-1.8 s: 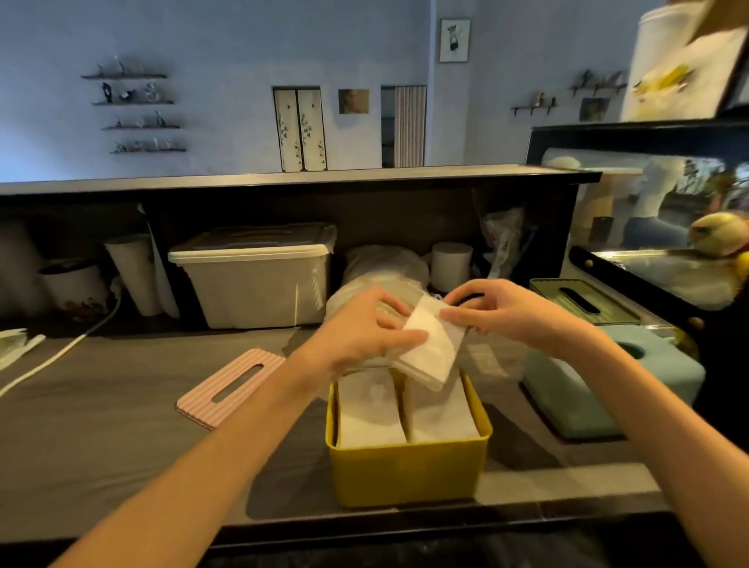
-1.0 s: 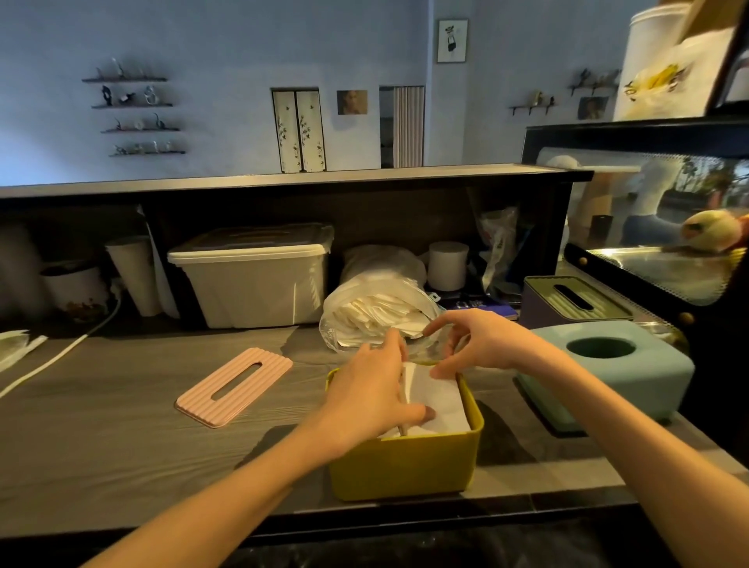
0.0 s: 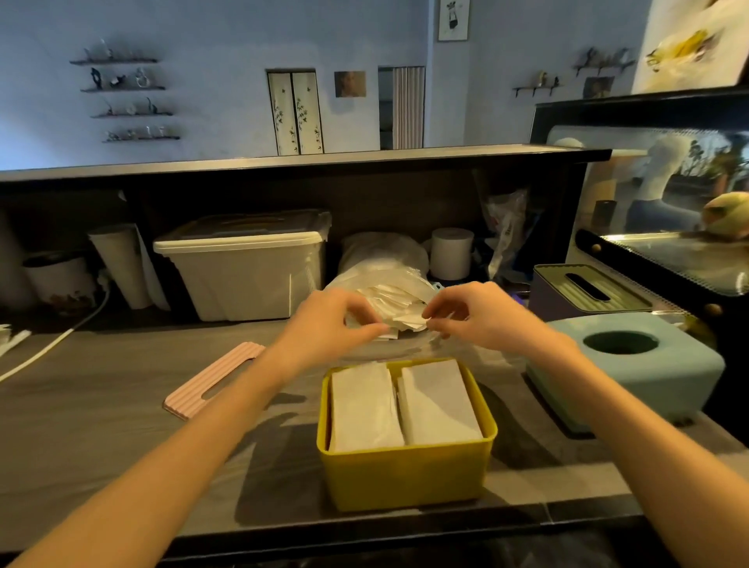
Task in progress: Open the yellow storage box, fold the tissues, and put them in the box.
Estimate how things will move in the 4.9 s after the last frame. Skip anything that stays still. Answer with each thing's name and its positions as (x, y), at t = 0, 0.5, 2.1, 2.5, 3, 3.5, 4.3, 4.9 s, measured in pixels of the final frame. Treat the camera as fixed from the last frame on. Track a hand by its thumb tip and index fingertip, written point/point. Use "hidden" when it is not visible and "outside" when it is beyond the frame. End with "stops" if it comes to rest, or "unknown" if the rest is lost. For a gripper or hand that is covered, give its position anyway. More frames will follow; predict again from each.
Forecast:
stack of white tissues: hidden (384, 314) (384, 316) (385, 321) (393, 324) (402, 306) (387, 316) (400, 309)
left hand: (391, 329)/(388, 325) (377, 316)/(376, 316) (342, 284)/(379, 309) (372, 293)/(391, 310) (378, 296)/(400, 313) (395, 350)/(392, 322) (389, 316)/(391, 312) (380, 300)/(406, 323)
right hand: (428, 325)/(422, 315) (400, 328)/(395, 305) (405, 283)/(400, 286) (398, 291)/(416, 265) (388, 305)/(391, 286) (432, 262)/(436, 249) (399, 289)/(407, 278) (442, 261)/(437, 261)

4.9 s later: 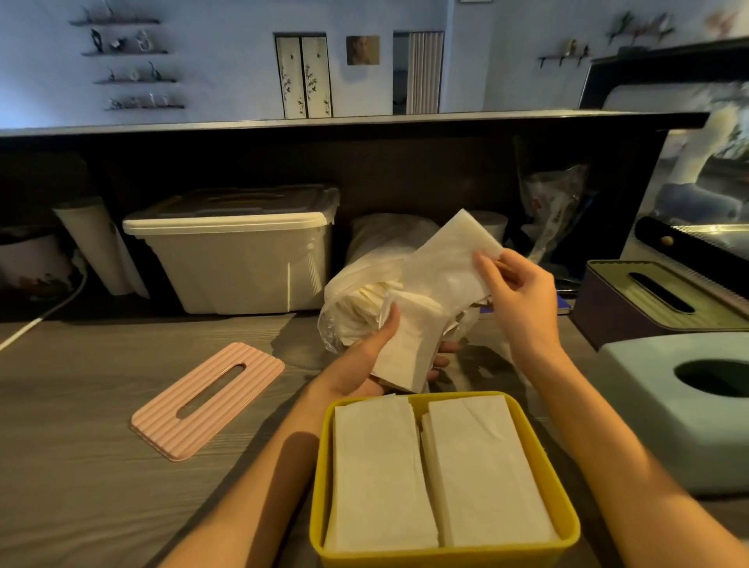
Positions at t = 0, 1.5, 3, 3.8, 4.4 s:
stack of white tissues: (424, 314) (411, 337) (409, 323) (401, 333) (403, 336)
left hand: (398, 303)/(429, 329) (389, 304)/(414, 313) (377, 300)/(389, 305) (392, 308)/(397, 307) (401, 307)/(404, 311)
right hand: (480, 255)/(473, 254) (438, 291)/(430, 295) (436, 289)/(435, 285) (422, 307)/(428, 305) (417, 308)/(424, 301)

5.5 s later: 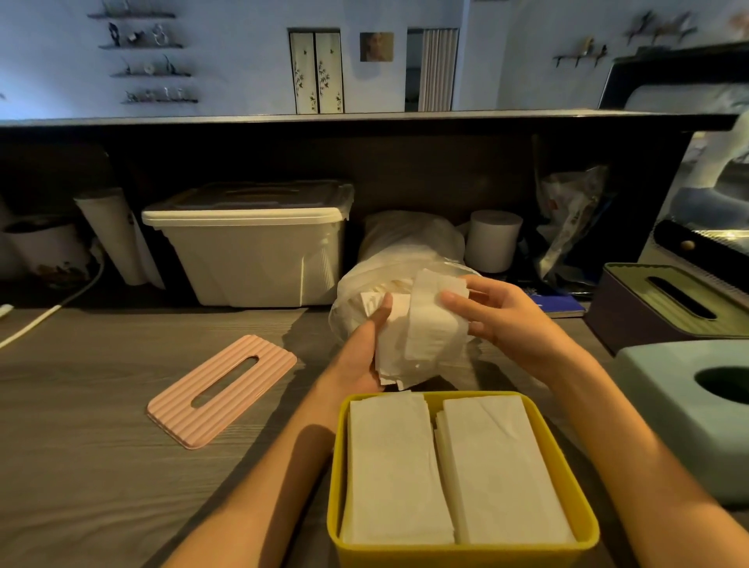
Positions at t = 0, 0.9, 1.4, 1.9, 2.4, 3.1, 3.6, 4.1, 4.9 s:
stack of white tissues: (419, 328) (415, 326) (417, 341) (417, 338) (413, 346) (417, 344) (417, 344) (422, 318) (404, 459)
left hand: (396, 302)/(407, 318) (415, 334)/(403, 307) (411, 313)/(407, 314) (394, 304)/(394, 307) (393, 307)/(386, 313) (427, 340)/(413, 321) (404, 346)/(402, 324) (409, 299)/(402, 290) (412, 488)/(364, 413)
right hand: (446, 294)/(437, 286) (437, 313)/(432, 297) (432, 359)/(431, 300) (419, 354)/(419, 299) (414, 366)/(408, 316) (435, 345)/(427, 313) (443, 353)/(438, 326) (444, 293)/(434, 280) (394, 402)/(406, 367)

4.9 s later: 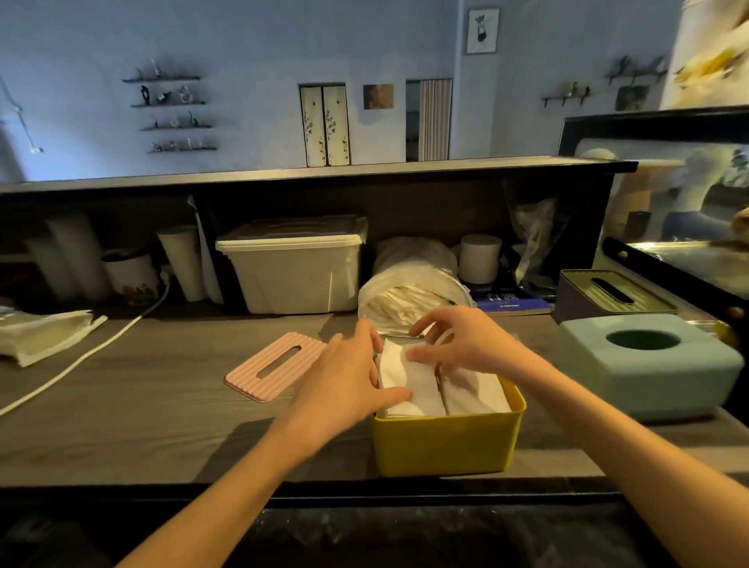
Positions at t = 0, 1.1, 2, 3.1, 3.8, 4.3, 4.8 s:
stack of white tissues: hidden hidden (414, 306) (425, 321) (415, 312) (428, 309) (430, 321)
left hand: (416, 390)/(386, 350) (394, 315)/(389, 313) (386, 287)/(394, 282) (395, 285)/(414, 299) (403, 290)/(413, 294) (403, 292)/(420, 299) (419, 297)/(436, 305)
right hand: (403, 351)/(411, 333) (433, 315)/(431, 305) (436, 294)/(430, 286) (433, 294)/(425, 281) (431, 307)/(438, 294) (453, 273)/(445, 268) (434, 299)/(435, 281)

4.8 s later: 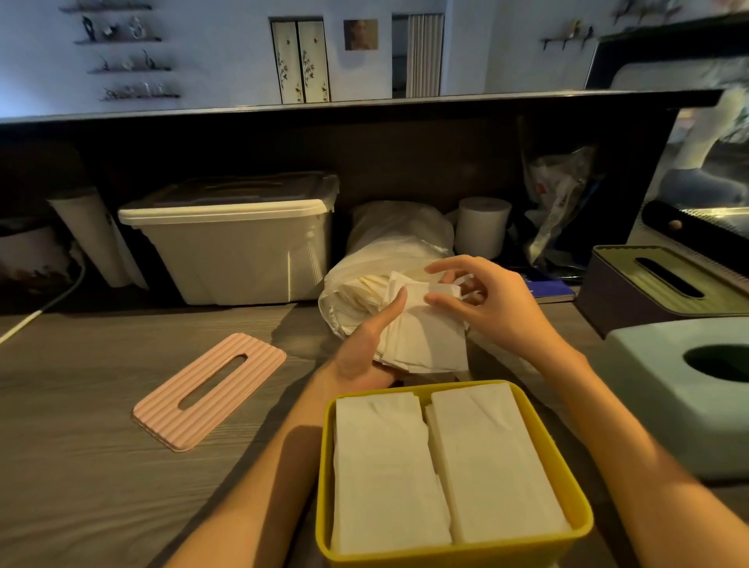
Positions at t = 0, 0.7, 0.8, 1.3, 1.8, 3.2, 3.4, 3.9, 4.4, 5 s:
stack of white tissues: (421, 324) (377, 310) (365, 310) (365, 315) (407, 331) stops
loose white tissue: (423, 364) (423, 364) (420, 354) (432, 332) hidden hidden hidden hidden hidden hidden
left hand: (406, 292)/(430, 299) (366, 273)/(398, 291) (352, 271)/(385, 289) (348, 275)/(374, 292) (390, 282)/(427, 303) (388, 295)/(390, 307) (389, 292)/(392, 306) (384, 297)/(383, 302) (383, 300)/(379, 302) (398, 341)/(398, 307)
right hand: (428, 296)/(429, 266) (433, 302)/(439, 293) (416, 342)/(428, 316) (429, 321)/(428, 300) (414, 321)/(414, 285) (419, 351)/(410, 297) (412, 361)/(411, 298) (416, 351)/(411, 288) (421, 353)/(407, 294) (428, 349)/(417, 284)

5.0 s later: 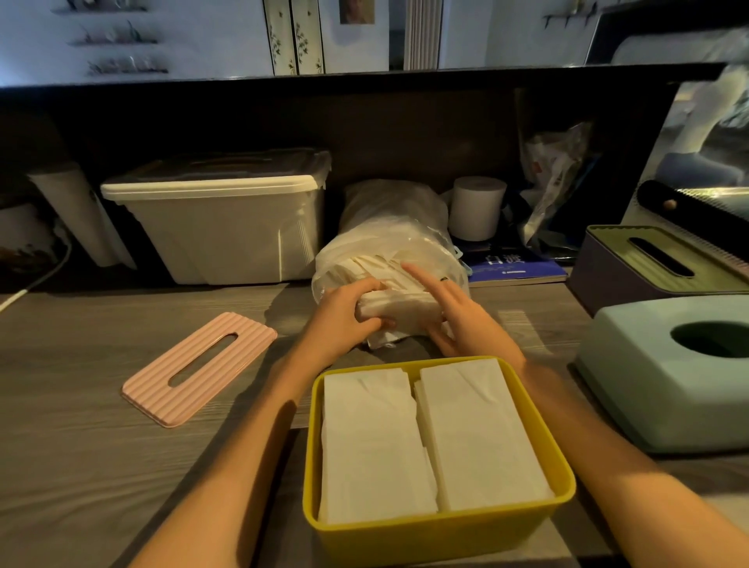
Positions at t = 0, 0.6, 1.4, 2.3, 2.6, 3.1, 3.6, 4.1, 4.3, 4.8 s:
stack of white tissues: (399, 313) (399, 305) (420, 263) (467, 398) (475, 406) (466, 417) (471, 422) (472, 424) (463, 413) (468, 403)
left hand: (390, 320)/(389, 286) (393, 305)/(392, 285) (457, 230)/(468, 219) (494, 431)/(430, 334) (442, 438)/(426, 379) (408, 475)/(411, 389) (478, 452)/(467, 405) (480, 452)/(464, 383) (389, 370)/(400, 354) (355, 300)/(371, 306)
right hand: (419, 327)/(408, 262) (426, 306)/(421, 284) (433, 198)/(414, 183) (448, 340)/(453, 329) (477, 405)/(458, 351) (477, 485)/(436, 390) (501, 476)/(455, 379) (500, 479)/(453, 377) (492, 466)/(449, 371) (454, 297)/(447, 286)

